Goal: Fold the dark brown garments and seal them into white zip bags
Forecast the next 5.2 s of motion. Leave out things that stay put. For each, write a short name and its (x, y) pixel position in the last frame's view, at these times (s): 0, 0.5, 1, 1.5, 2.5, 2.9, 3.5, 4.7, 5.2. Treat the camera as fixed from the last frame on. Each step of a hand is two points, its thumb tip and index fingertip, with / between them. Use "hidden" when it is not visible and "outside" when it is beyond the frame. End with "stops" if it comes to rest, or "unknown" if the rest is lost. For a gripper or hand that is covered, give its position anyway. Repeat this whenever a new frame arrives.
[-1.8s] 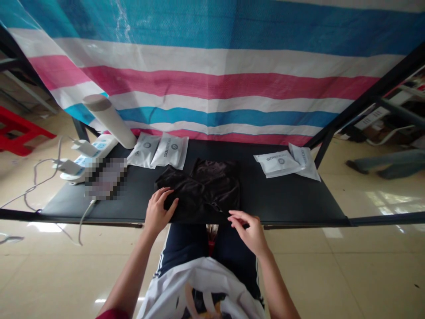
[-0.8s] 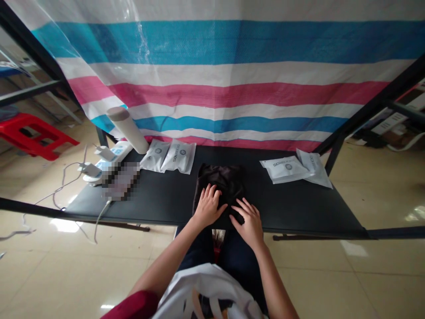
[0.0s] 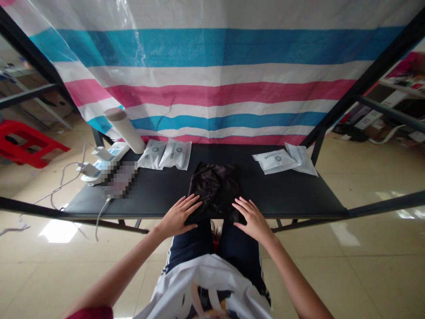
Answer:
dark brown garment: (214, 190) (214, 183) (215, 181) (214, 182) (214, 188) (215, 189) (213, 179) (216, 187) (216, 184)
left hand: (196, 225)/(203, 203) (190, 197)/(192, 198) (194, 184)/(189, 181) (195, 184)/(192, 184) (188, 188)/(192, 189) (187, 204)/(198, 192) (195, 197)/(202, 192) (218, 195)/(211, 178) (218, 187)/(213, 175)
right hand: (238, 220)/(230, 204) (242, 195)/(239, 199) (237, 184)/(241, 183) (232, 184)/(234, 180) (241, 184)/(237, 188) (236, 190)/(238, 181) (232, 162)/(234, 159) (232, 172)/(231, 171) (221, 202)/(214, 193)

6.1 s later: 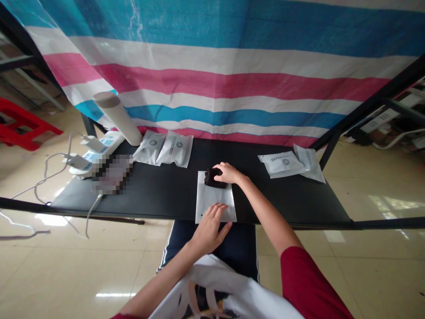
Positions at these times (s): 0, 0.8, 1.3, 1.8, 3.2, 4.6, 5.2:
dark brown garment: (214, 177) (240, 156) (238, 190) (228, 193) hidden hidden hidden
white zip bag: (215, 196) (212, 196) (207, 193) (211, 184) (216, 192) (139, 189) (136, 188)
left hand: (230, 224)/(230, 209) (233, 214)/(223, 208) (223, 201)/(222, 204) (223, 195)/(221, 203) (229, 169)/(229, 170) (156, 195)/(160, 181) (176, 203)/(178, 192)
right hand: (215, 178)/(213, 169) (238, 161)/(242, 155) (243, 187)/(234, 187) (225, 187)/(225, 185) (232, 174)/(229, 179) (238, 217)/(234, 224) (286, 159)/(300, 158)

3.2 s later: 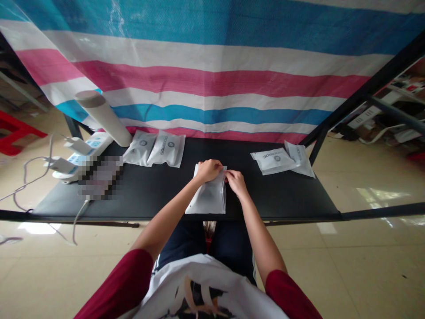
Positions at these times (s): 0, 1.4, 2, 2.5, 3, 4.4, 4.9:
white zip bag: (209, 191) (129, 191) (126, 190) stops
white zip bag with logo: (274, 160) (274, 160) (271, 161) (236, 176) (208, 202) (206, 192) (207, 191)
left hand: (222, 167)/(222, 169) (147, 197)/(151, 182) (168, 203)/(170, 192) (177, 194)/(178, 188) (215, 162)/(219, 161) (215, 170)/(215, 163) (201, 188)/(203, 174)
right hand: (225, 172)/(223, 177) (232, 214)/(228, 221) (278, 156)/(291, 154) (235, 171)/(239, 162) (221, 177)/(222, 169) (221, 212)/(219, 211) (216, 195)/(215, 194)

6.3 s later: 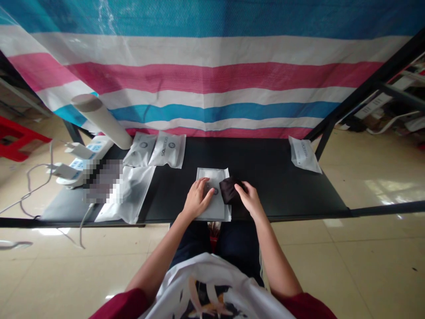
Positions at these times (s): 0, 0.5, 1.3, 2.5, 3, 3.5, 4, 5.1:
white zip bag with logo: (214, 194) (214, 195) (216, 212) stops
dark brown garment: (230, 190) (237, 184) (218, 188) (217, 179) (220, 189) (215, 188) (212, 184) (211, 184)
left hand: (212, 190)/(211, 180) (213, 190)/(211, 179) (195, 192)/(195, 182) (194, 187)/(194, 177) (196, 193)/(194, 192) (173, 196)/(174, 198) (194, 198)/(186, 183) (186, 193)/(181, 182)
right hand: (235, 185)/(234, 183) (243, 179)/(241, 177) (245, 183)/(249, 189) (245, 182)/(244, 182) (263, 181)/(254, 183) (241, 189)/(239, 183) (233, 196)/(236, 184) (232, 195)/(237, 180)

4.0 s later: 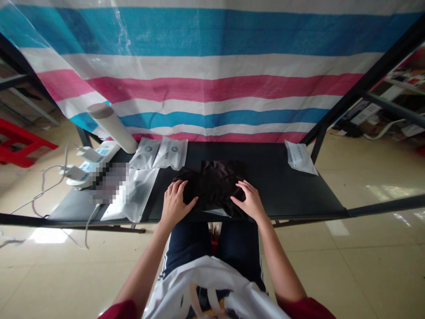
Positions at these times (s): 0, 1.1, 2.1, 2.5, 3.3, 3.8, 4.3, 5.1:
dark brown garment: (212, 185) (211, 185) (211, 185) (211, 185) (210, 186) (211, 186) (223, 186) (219, 192)
left hand: (196, 197)/(188, 183) (187, 193)/(183, 183) (186, 192)/(182, 184) (186, 193)/(181, 184) (179, 197)/(170, 186) (181, 190)/(175, 179) (220, 201)/(218, 180) (196, 218)/(201, 201)
right hand: (232, 196)/(235, 185) (232, 195)/(236, 181) (232, 195)/(236, 181) (232, 195)/(237, 180) (246, 189)/(244, 185) (244, 191)/(241, 189) (242, 192)/(240, 190) (249, 215)/(242, 209)

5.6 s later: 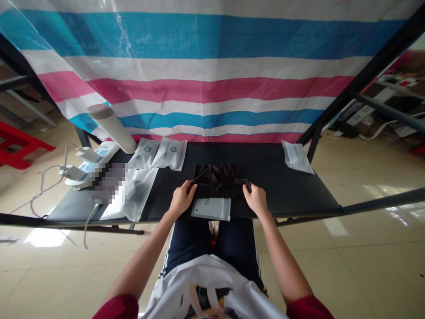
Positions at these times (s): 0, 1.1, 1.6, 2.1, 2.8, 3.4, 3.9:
dark brown garment: (218, 182) (220, 185) (218, 191) (215, 190) (218, 182) (215, 202) (216, 191)
left hand: (196, 186)/(195, 184) (195, 183)/(198, 181) (193, 201)/(194, 203) (194, 203)/(192, 206) (196, 193)/(191, 186) (204, 235)/(221, 221) (214, 201)/(211, 193)
right hand: (244, 185)/(244, 189) (241, 181)/(239, 181) (243, 183)/(240, 186) (236, 188)/(239, 176) (242, 176)/(244, 174) (213, 179)/(213, 173) (217, 176)/(220, 166)

